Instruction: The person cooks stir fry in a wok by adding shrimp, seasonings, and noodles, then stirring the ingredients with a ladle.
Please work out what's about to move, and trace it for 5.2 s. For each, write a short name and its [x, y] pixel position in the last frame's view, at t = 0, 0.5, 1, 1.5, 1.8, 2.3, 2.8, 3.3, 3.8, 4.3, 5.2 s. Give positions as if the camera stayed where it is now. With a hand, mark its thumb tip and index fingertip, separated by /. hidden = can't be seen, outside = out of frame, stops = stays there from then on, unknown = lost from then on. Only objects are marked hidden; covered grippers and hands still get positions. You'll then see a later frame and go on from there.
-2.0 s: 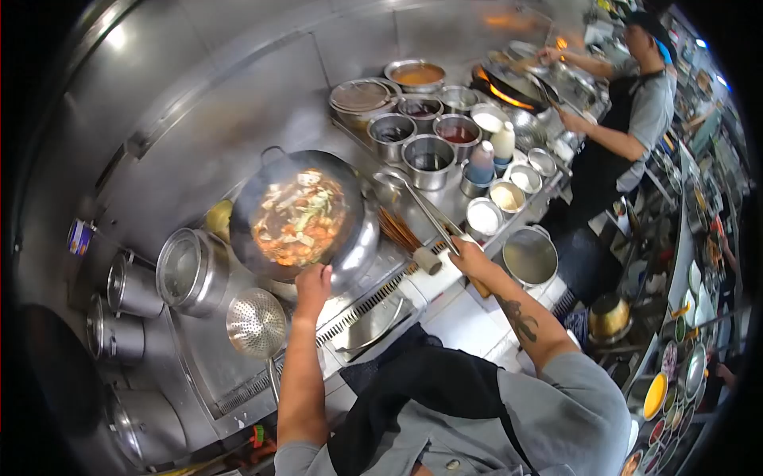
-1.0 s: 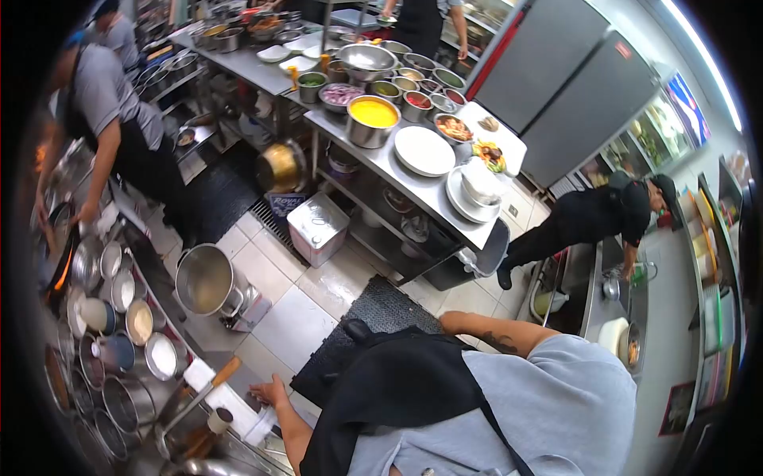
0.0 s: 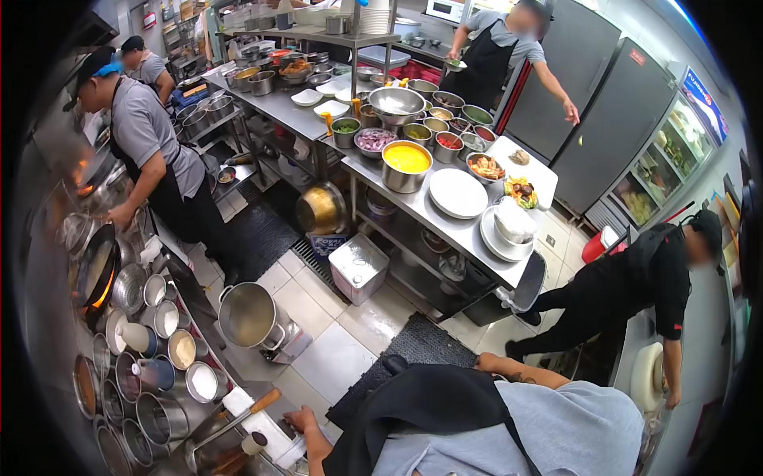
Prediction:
left hand: [302, 408]/[286, 414] [307, 407]/[285, 417] [304, 410]/[284, 419] [302, 411]/[286, 418] [305, 403]/[288, 413] [278, 405]/[274, 399] [283, 410]/[283, 409] [291, 415]/[289, 418] [287, 412]/[280, 412] [294, 411]/[286, 409] [281, 417]/[284, 415]
right hand: [470, 371]/[474, 369] [436, 341]/[439, 338] [379, 312]/[380, 309] [373, 311]/[374, 308] [371, 312]/[372, 309] [294, 348]/[284, 345] [150, 373]/[139, 373] [150, 409]/[139, 416] [188, 450]/[180, 459] [151, 430]/[138, 435] [107, 395]/[99, 393]

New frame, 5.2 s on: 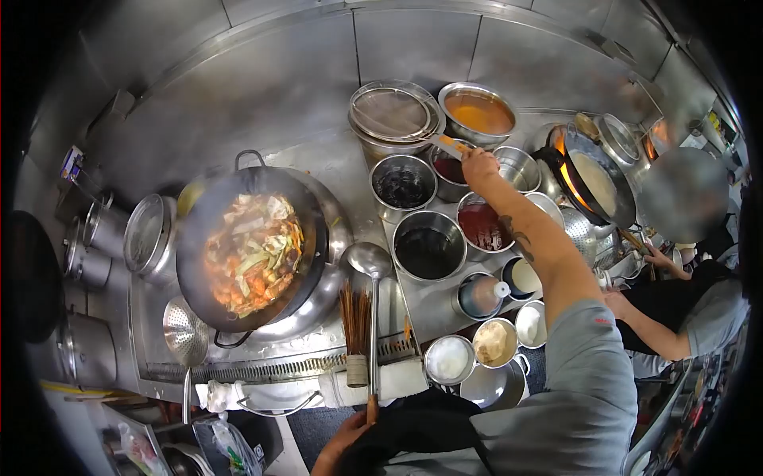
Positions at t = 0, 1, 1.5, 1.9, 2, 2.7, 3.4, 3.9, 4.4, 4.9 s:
shallow steel bowl: hidden hidden hidden hidden hidden hidden hidden [180, 454] [129, 355] [146, 341]
left hand: [374, 422]/[375, 414] [371, 421]/[373, 414] [328, 460]/[330, 449] outside outside [198, 474]/[198, 475] outside [163, 470]/[164, 465] [137, 382]/[136, 380] [155, 369]/[142, 357]
right hand: [472, 171]/[476, 155] [398, 173]/[409, 175] [263, 425]/[253, 417] [295, 459]/[286, 452] [288, 453]/[283, 447] outside/[304, 473] outside/[343, 475] outside outside outside

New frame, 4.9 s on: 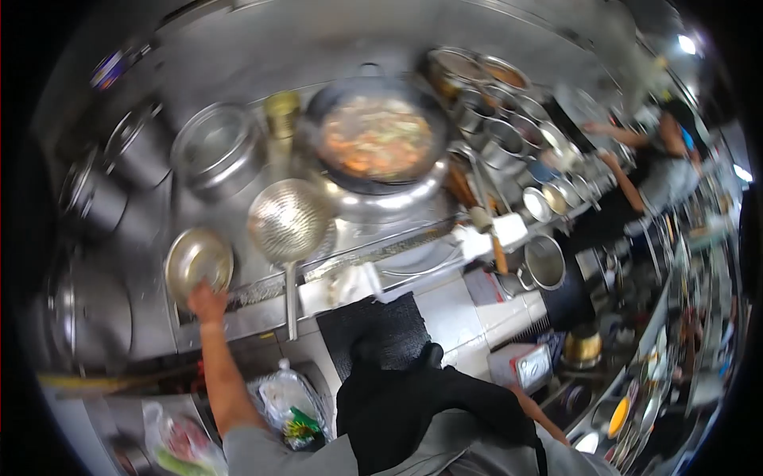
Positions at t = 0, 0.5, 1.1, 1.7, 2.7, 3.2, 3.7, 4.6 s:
long steel ladle with wooden handle: [483, 205] [483, 205] [478, 198] [462, 208] stops
left hand: [222, 291]/[204, 277] [427, 299]/[419, 285] [495, 217]/[476, 203] [498, 237]/[487, 207] [505, 171]/[497, 154] [499, 92]/[492, 88] [446, 75]/[443, 77] [447, 75]/[446, 76]
right hand: [502, 381]/[502, 382] [524, 285]/[521, 275] [491, 259]/[492, 249] [514, 223]/[508, 213] [492, 84]/[493, 85] [488, 84]/[492, 84] [486, 86]/[488, 87] [494, 76]/[492, 78]

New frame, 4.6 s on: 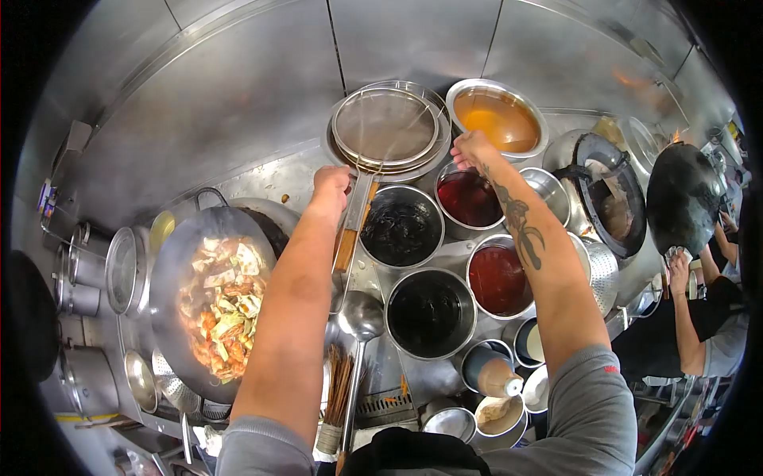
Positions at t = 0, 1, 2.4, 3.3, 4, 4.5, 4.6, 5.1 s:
wide steel oil pot: [389, 134] [387, 137] [327, 144] [109, 384] [118, 388] [133, 378] stops
nested mesh strainers with long handles: [385, 127] [381, 130] [321, 117] [101, 358] [117, 377] [133, 370] [135, 369] [122, 377]
left hand: [349, 164]/[346, 166] [341, 166]/[331, 161] [244, 189]/[229, 194] [97, 434]/[96, 436] [113, 423]/[111, 424] [126, 407]/[124, 408] [128, 405]/[125, 406] [131, 431]/[132, 423]
right hand: [455, 143]/[452, 146] [441, 133]/[440, 133] [409, 100]/[408, 97] [105, 375]/[104, 370] [117, 380]/[117, 377] [133, 370]/[134, 369] [135, 370]/[137, 367] [134, 383]/[138, 374]

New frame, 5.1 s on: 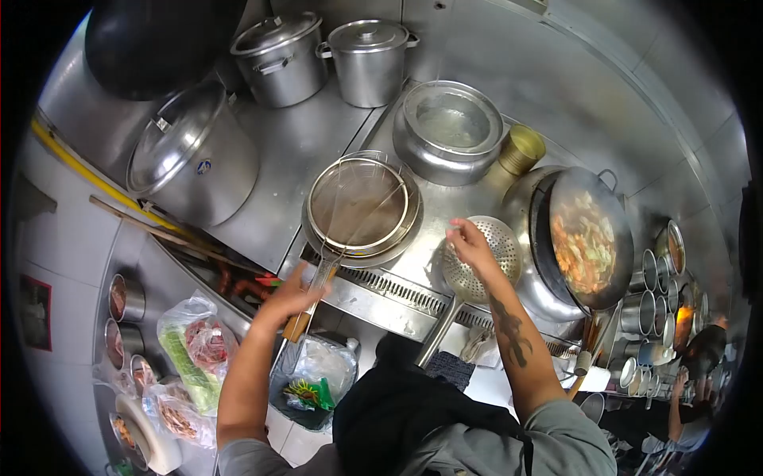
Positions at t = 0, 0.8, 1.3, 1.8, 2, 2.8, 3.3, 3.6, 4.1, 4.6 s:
large white cloth: hidden [535, 385] [535, 385] [519, 382] [531, 390] [508, 381] [505, 392] [511, 385] stops
left hand: [327, 289]/[308, 273] [355, 313]/[352, 304] [433, 374]/[426, 346] [487, 390]/[488, 378] [500, 395]/[501, 396] [474, 395]/[472, 396] [468, 418]/[468, 423] [509, 411]/[505, 419] [506, 416]/[502, 420] [483, 363]/[480, 332]
right hand: [447, 234]/[450, 226] [530, 428]/[539, 415] [507, 442]/[520, 433] [499, 432]/[514, 418] [488, 414]/[498, 406] [540, 399]/[537, 396] [561, 382]/[554, 374] [513, 414]/[519, 407] [497, 414]/[496, 411] [505, 423]/[509, 415]

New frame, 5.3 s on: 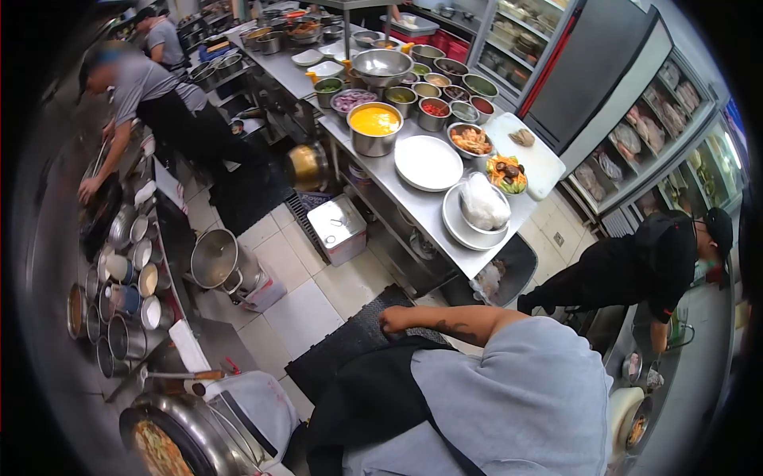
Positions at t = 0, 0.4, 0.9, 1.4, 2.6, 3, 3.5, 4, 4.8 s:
small stained white rag: [276, 445] [278, 414] [287, 337] [274, 316] [304, 260] [309, 284] [328, 284] [319, 287] [336, 283]
steel bowl of white noodles: [483, 202] [483, 202] [484, 206] [536, 157] [527, 118] stops
bowl of carrots, greens and mushrooms: [505, 175] [505, 175] [505, 175] [505, 175] [507, 170] [503, 170] [510, 169] [532, 169] [536, 157]
left hand: [268, 473]/[256, 475] [286, 422]/[272, 408] [294, 332]/[286, 327] [277, 323]/[272, 314] [311, 253]/[306, 256] [315, 276]/[310, 278] [334, 296]/[320, 288] [325, 289]/[321, 283] [337, 275]/[340, 281]
right hand: [386, 331]/[381, 325] [418, 280]/[412, 273] [490, 229]/[485, 233] [546, 185]/[539, 188] [523, 192]/[516, 195] [513, 191]/[507, 194] [518, 190]/[514, 190] [537, 190]/[532, 190] [535, 176]/[529, 178]

